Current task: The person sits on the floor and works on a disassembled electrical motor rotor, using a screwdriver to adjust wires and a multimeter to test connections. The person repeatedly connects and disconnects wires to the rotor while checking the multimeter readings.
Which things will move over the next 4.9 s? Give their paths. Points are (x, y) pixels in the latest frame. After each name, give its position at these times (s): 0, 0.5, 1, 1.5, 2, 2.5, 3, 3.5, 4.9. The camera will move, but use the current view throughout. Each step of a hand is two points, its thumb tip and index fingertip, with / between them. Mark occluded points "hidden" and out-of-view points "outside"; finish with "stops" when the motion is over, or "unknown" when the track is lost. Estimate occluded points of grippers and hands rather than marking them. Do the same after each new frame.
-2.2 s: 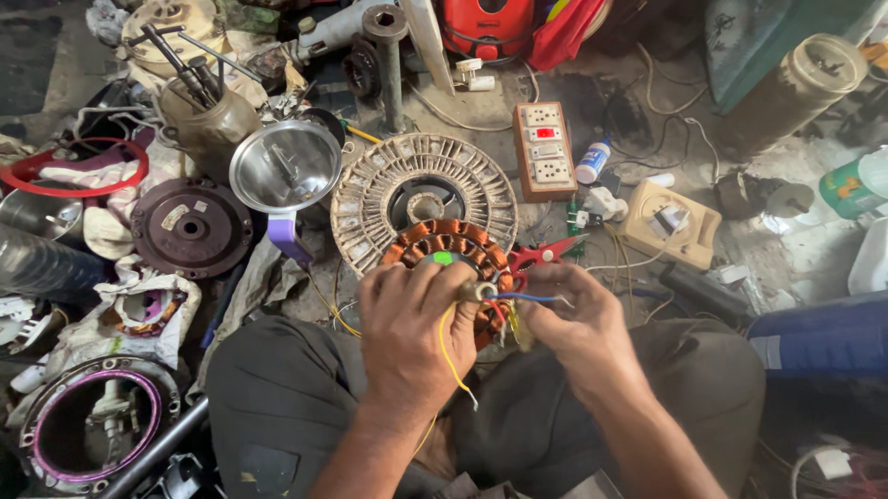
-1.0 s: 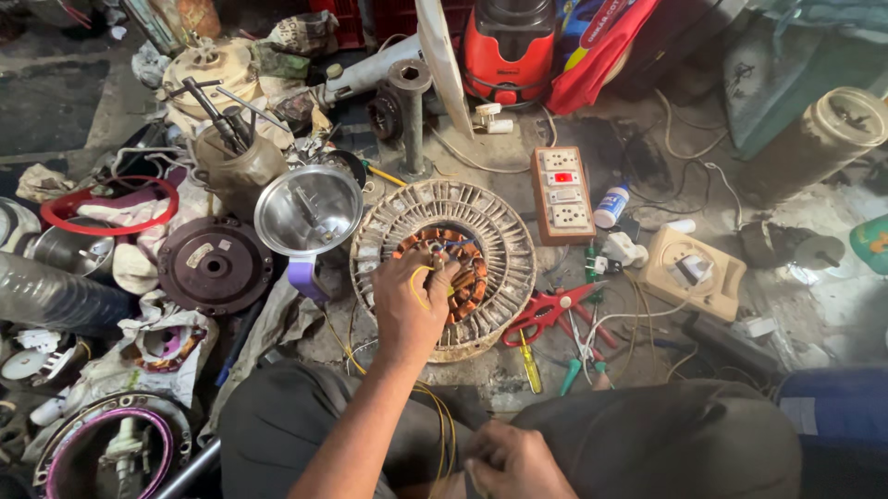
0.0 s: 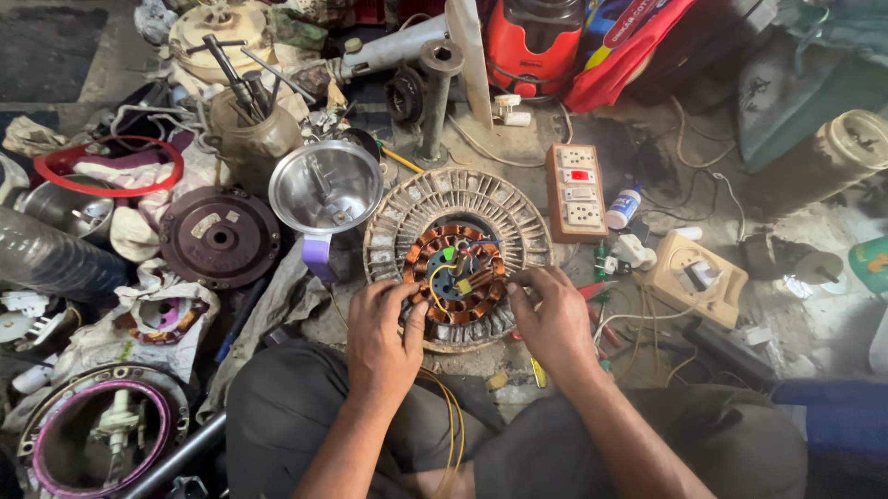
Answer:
yellow test lead with black plug: (451, 405) (451, 405) (446, 413) (423, 492) outside (316, 402) (331, 404) (328, 402) (478, 426)
left hand: (424, 305)/(412, 284) (426, 305)/(414, 284) (442, 475)/(422, 452) outside/(388, 494) (321, 478)/(339, 457) (245, 297)/(259, 291) (261, 348)/(258, 336) (280, 343)/(290, 358) (459, 407)/(457, 399)
right hand: (512, 288)/(515, 277) (552, 286)/(549, 286) (479, 409)/(473, 395) (478, 439)/(491, 437) (497, 457)/(502, 447) (546, 310)/(545, 299) (614, 253)/(617, 249) (628, 222)/(632, 222) (485, 387)/(465, 376)

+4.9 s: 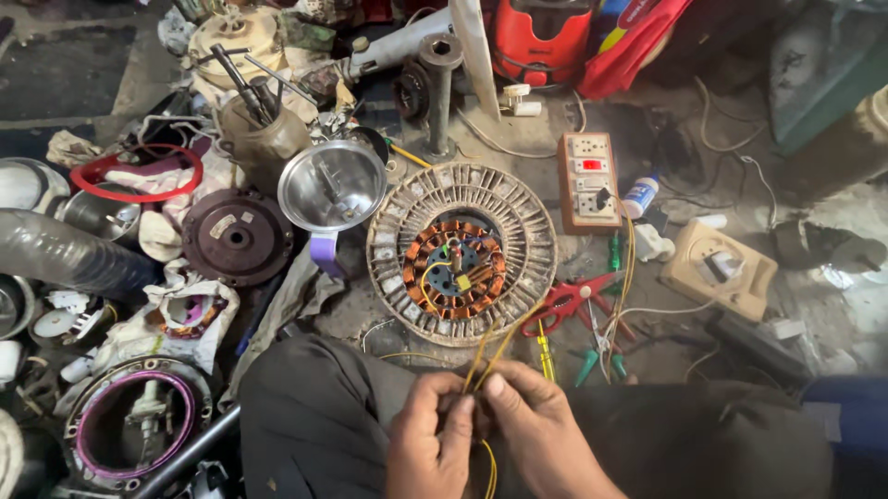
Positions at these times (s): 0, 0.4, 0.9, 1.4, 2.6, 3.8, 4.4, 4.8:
yellow test lead with black plug: (483, 423) (439, 412) (439, 403) (441, 406) stops
left hand: (467, 403)/(466, 395) (383, 335)/(376, 320) stops
right hand: (494, 383)/(475, 372) (512, 348)/(501, 349) (512, 353)/(500, 353) (510, 356)/(500, 359) (516, 358)/(504, 357) (521, 348)/(504, 357) stops

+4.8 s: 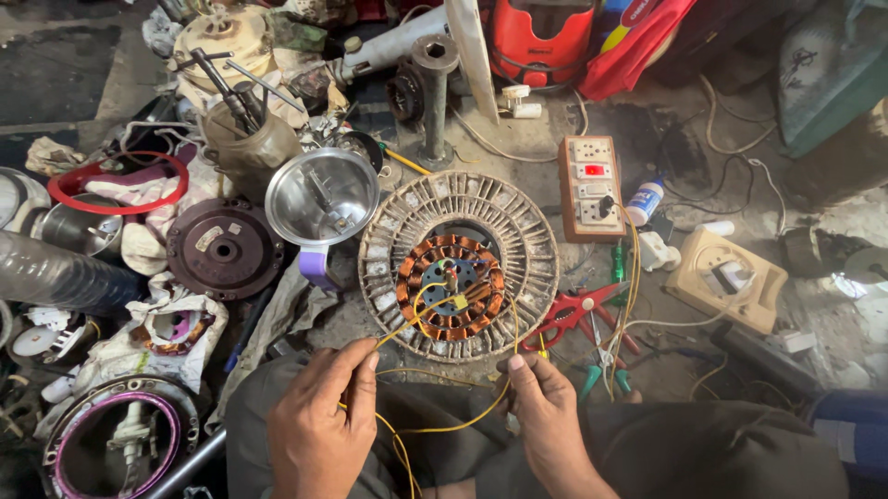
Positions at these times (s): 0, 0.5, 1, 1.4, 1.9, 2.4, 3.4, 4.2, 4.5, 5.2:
yellow test lead with black plug: (441, 428) (442, 425) (440, 430) (440, 431) (442, 442) (443, 435) (466, 418) (468, 415) stops
right hand: (517, 361)/(501, 371) (524, 360)/(507, 368) (518, 361)/(502, 369) (514, 366)/(498, 374) (517, 374)/(501, 384) (514, 366)/(500, 378) (583, 294)/(567, 271) (579, 301)/(562, 278) stops

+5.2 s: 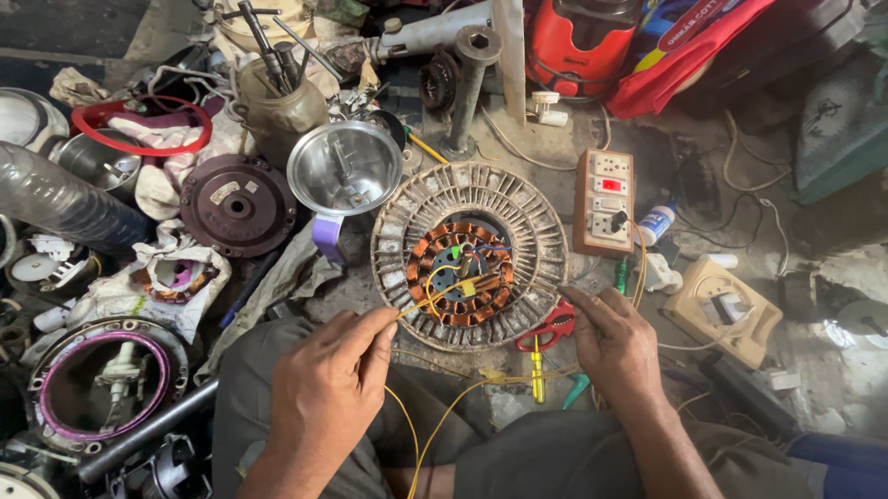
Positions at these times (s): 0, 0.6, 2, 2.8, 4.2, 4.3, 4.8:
yellow test lead with black plug: (459, 398) (458, 401) (378, 367) (447, 418) (455, 412) stops
left hand: (389, 328)/(386, 311) (389, 322)/(386, 306) (274, 314)/(287, 321) (439, 366)/(436, 353) (463, 294)/(467, 282) (460, 292)/(464, 282) (466, 288)/(464, 281)
right hand: (576, 309)/(566, 286) (581, 311)/(570, 286) (583, 223)/(618, 216) (583, 329)/(607, 294) (476, 353)/(495, 298) (475, 351)/(495, 298) (483, 337)/(502, 302)

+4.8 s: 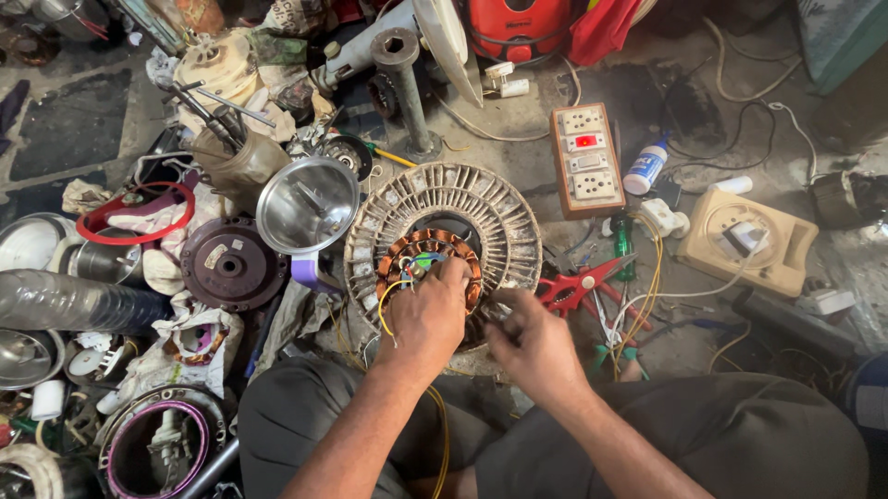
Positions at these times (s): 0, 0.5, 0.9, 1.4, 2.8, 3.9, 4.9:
small thin metal blade: hidden hidden hidden hidden (512, 306) (488, 311) (488, 314)
left hand: (460, 284)/(457, 277) (461, 286)/(458, 274) (453, 309)/(451, 296) (465, 325)/(466, 294) (469, 317)/(395, 238) (474, 329)/(414, 268) (476, 332)/(423, 276)
right hand: (489, 329)/(501, 289) (489, 296)/(491, 273) (555, 278)/(550, 279) (513, 353)/(508, 345) (526, 329)/(514, 303) (499, 337)/(492, 308) (499, 333)/(491, 308)

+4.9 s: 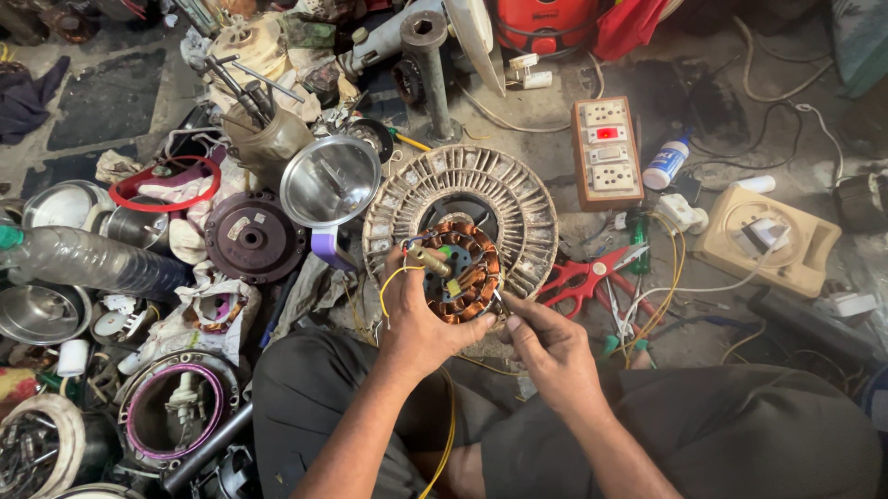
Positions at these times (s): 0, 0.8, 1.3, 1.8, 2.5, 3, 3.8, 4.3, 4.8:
copper-wound motor stator with shaft: (452, 270) (455, 272) (457, 275) (455, 277) (459, 272) (459, 274) (475, 266) (440, 255) (453, 270)
small thin metal blade: (501, 301) (502, 304) (501, 305) (500, 307) (536, 285) (496, 290) hidden hidden hidden
left hand: (489, 316)/(440, 257) (486, 321)/(441, 256) (486, 324)/(443, 258) (491, 325)/(442, 261) (489, 327)/(445, 255) (488, 327)/(443, 255) (520, 306)/(462, 248) (489, 291)/(419, 242) (494, 303)/(443, 255)
right hand: (512, 320)/(504, 296) (508, 317)/(507, 307) (508, 318)/(509, 307) (513, 322)/(510, 308) (531, 296)/(530, 274) (516, 313)/(501, 289) (534, 265)/(540, 265) (523, 284)/(526, 275) (498, 299)/(509, 286)

